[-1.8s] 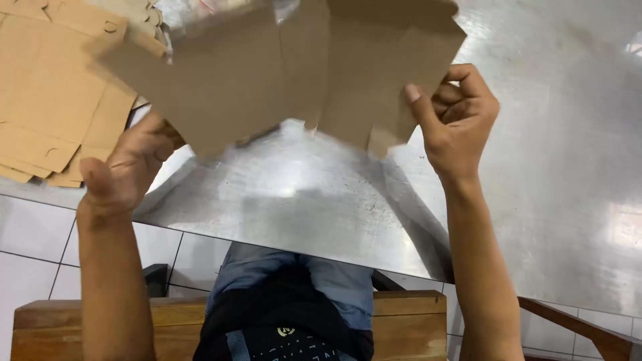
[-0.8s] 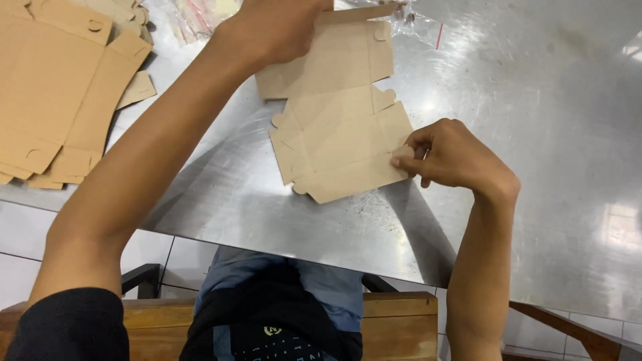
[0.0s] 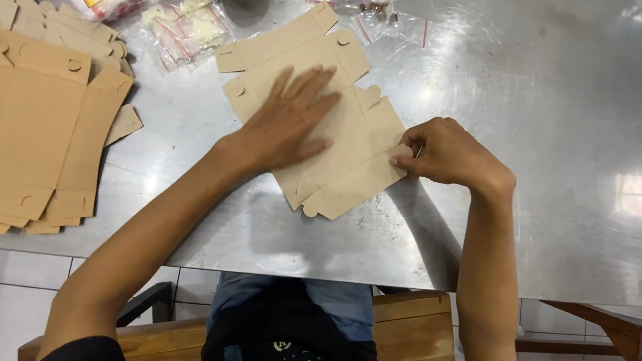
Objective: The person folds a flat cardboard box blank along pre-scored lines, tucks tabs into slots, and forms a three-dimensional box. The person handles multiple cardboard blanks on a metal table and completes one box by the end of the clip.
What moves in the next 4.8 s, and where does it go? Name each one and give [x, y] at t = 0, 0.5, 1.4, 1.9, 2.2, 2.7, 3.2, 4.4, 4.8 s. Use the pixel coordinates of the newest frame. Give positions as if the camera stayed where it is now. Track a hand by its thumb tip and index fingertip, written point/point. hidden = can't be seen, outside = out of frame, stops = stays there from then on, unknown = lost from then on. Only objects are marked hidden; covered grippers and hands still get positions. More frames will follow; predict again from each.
flat brown cardboard box blank: [319, 112] [333, 129] [318, 123] [309, 113] [309, 112] [301, 110] stops
left hand: [329, 143]/[340, 97] [352, 172]/[357, 131] [354, 164]/[340, 140] [354, 192]/[333, 121] [352, 192]/[340, 100] [336, 194]/[328, 94] [335, 195]/[329, 95] [336, 191]/[333, 99] [334, 193]/[333, 99]
right hand: [398, 160]/[410, 173] [426, 116]/[426, 121] [408, 176]/[398, 165] [366, 193]/[353, 192] [365, 199]/[383, 178] [347, 205]/[354, 169] [345, 185]/[354, 167] [346, 199]/[348, 169] [345, 181]/[352, 173]

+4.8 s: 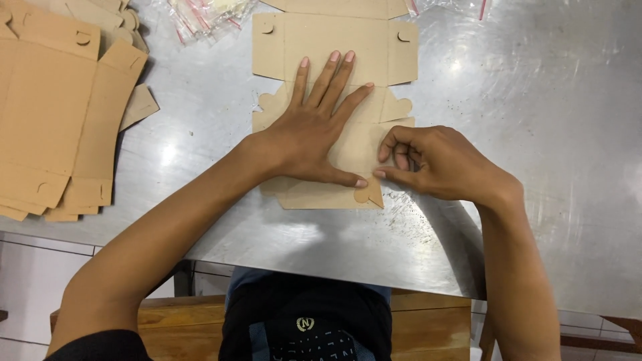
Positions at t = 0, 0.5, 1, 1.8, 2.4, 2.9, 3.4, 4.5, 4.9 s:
left hand: [366, 189]/[371, 82] [368, 192]/[371, 82] [366, 190]/[372, 82] [367, 191]/[372, 82] [367, 190]/[371, 83] [355, 184]/[368, 83] [249, 167]/[299, 66] [289, 178]/[303, 67] [289, 188]/[303, 66]
right hand: [379, 177]/[387, 168] [376, 193]/[383, 166] [381, 209]/[383, 162] [380, 180]/[381, 162] [379, 200]/[381, 162] [380, 200]/[380, 162] [372, 166]/[363, 153] [333, 165]/[299, 183] [328, 167]/[298, 183]

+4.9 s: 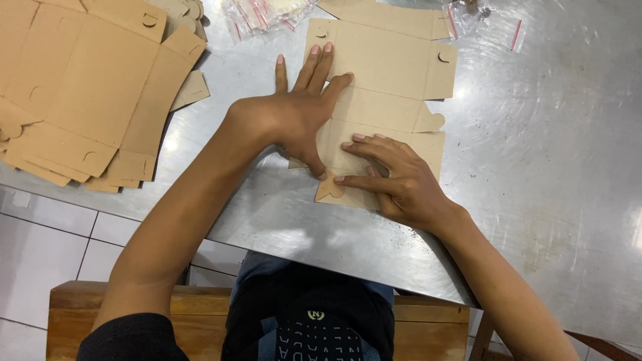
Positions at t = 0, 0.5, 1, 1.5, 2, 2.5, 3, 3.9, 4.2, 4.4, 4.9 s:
left hand: [320, 185]/[347, 72] [313, 202]/[357, 80] [321, 180]/[356, 82] [317, 189]/[358, 82] [312, 203]/[359, 84] [315, 189]/[358, 84] [323, 171]/[358, 83] [313, 204]/[365, 85] [315, 199]/[365, 85] [321, 191]/[366, 83] [321, 180]/[348, 147]
right hand: [365, 167]/[335, 180] [369, 170]/[336, 179] [369, 170]/[336, 179] [374, 173]/[337, 180] [371, 170]/[336, 180] [368, 171]/[337, 179] [366, 169]/[337, 179] [368, 172]/[337, 180] [372, 174]/[337, 181] [370, 175]/[337, 181] [429, 156]/[392, 152]

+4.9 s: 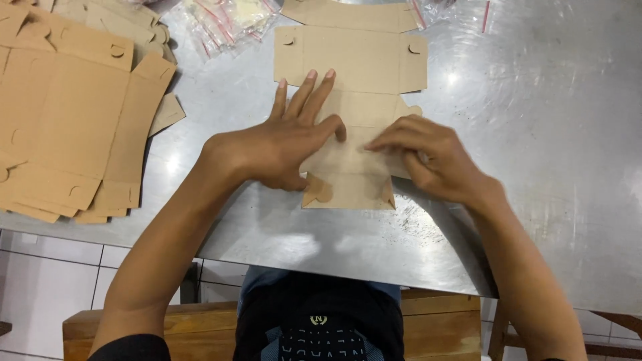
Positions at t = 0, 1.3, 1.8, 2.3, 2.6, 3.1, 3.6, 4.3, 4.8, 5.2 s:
left hand: [305, 186]/[328, 150] [305, 163]/[287, 162] [317, 149]/[303, 123] [358, 159]/[375, 148] [371, 162]/[390, 148] [373, 174]/[378, 160] [377, 177]/[377, 167] [378, 186]/[379, 170] [376, 186]/[374, 164] [376, 183]/[382, 162]
right hand: [408, 150]/[370, 150] [410, 164]/[410, 160] [399, 156]/[414, 165] [409, 123]/[408, 154] [397, 159]/[400, 157] [395, 168]/[399, 150] [397, 148]/[402, 142] [397, 146]/[401, 139] [395, 168]/[400, 141] [394, 164]/[401, 141]

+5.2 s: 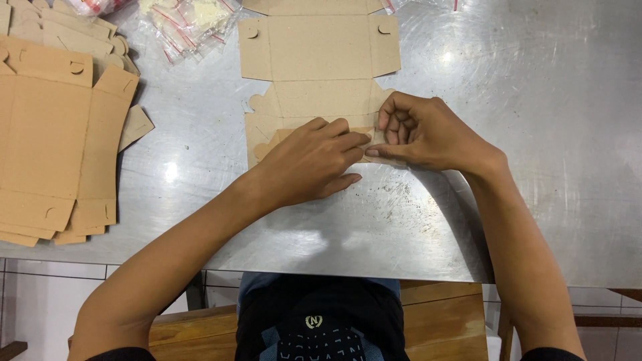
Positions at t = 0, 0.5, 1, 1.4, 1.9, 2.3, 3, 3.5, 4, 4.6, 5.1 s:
left hand: [356, 177]/[362, 154] [355, 175]/[355, 156] [355, 176]/[357, 157] [351, 175]/[353, 159] stops
right hand: [372, 156]/[378, 132] [374, 140]/[381, 128] [377, 132]/[380, 122] [374, 158]/[379, 127] [374, 150]/[377, 124] [379, 131]/[382, 119] [373, 157]/[375, 124] [376, 138]/[377, 117] [381, 129]/[376, 112] [377, 157]/[369, 114] [378, 138]/[372, 109]

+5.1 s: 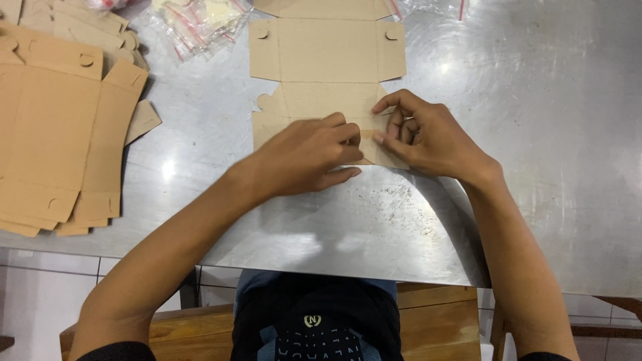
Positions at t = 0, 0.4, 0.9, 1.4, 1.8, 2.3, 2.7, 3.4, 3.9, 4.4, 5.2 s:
left hand: [350, 172]/[353, 161] [265, 135]/[253, 124] [282, 139]/[241, 130] [252, 157]/[265, 141] [271, 162]/[285, 126] [295, 139]/[296, 112] [285, 135]/[287, 109] [291, 164]/[293, 102] [284, 131]/[290, 101] [285, 154]/[291, 105] [290, 157]/[294, 105]
right hand: [383, 141]/[377, 112] [377, 130]/[359, 116] [331, 156]/[306, 149] [320, 170]/[299, 146] [314, 179]/[293, 137] [314, 181]/[314, 114] [313, 180]/[301, 140] [315, 181]/[294, 147] stops

